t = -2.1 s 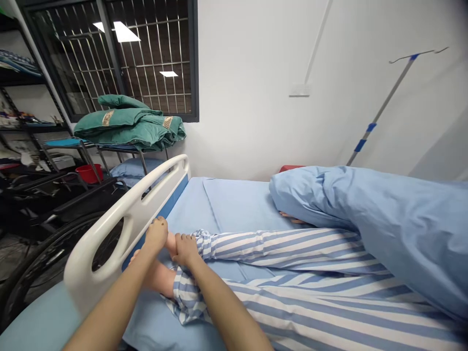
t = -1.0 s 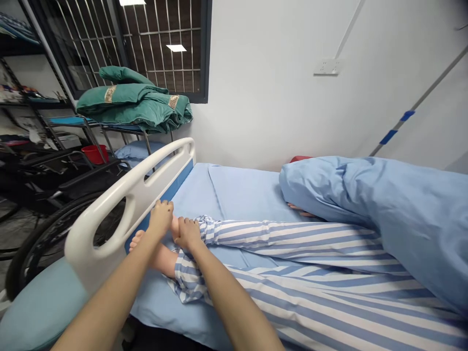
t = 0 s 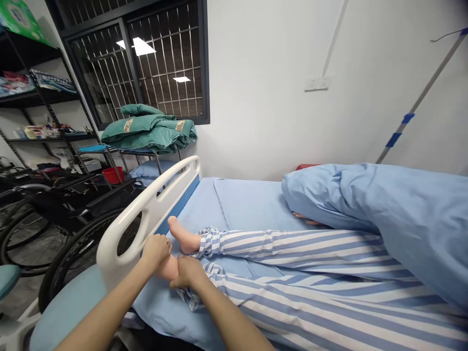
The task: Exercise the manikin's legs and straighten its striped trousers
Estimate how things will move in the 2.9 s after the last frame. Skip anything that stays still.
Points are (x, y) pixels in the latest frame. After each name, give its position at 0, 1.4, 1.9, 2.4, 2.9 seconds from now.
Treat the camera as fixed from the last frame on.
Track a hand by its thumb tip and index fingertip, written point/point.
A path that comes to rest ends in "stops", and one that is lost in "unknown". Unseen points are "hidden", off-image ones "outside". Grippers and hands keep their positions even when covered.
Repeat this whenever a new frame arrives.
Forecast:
manikin leg in striped trousers: (278, 306) (281, 312) (282, 311) (283, 316) (282, 310)
left hand: (170, 242)/(165, 247) (164, 240)/(162, 245) (160, 238)/(158, 239) (156, 245)/(151, 247) (165, 241)/(162, 245)

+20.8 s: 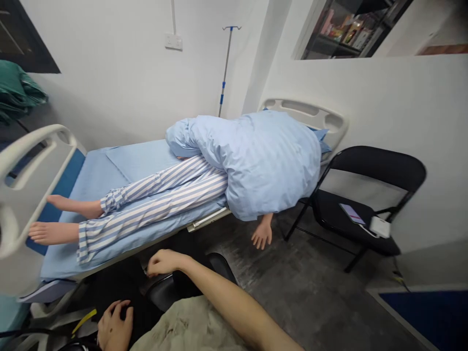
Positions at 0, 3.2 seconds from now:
left hand: (126, 304)/(127, 301) (154, 284)/(153, 275)
right hand: (147, 280)/(149, 282) (187, 256)/(192, 242)

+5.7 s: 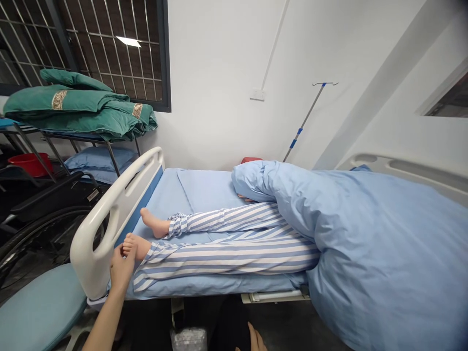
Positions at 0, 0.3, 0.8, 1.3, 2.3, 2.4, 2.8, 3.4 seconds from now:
left hand: (135, 245)/(127, 245) (134, 246)/(129, 254) (134, 246)/(128, 252) unknown
right hand: outside/(308, 308) (343, 350)/(321, 303) (166, 307)/(164, 283) (133, 266)/(140, 235) (219, 243)/(216, 234) (233, 251)/(229, 241) (219, 237)/(217, 234) (197, 238)/(198, 240)

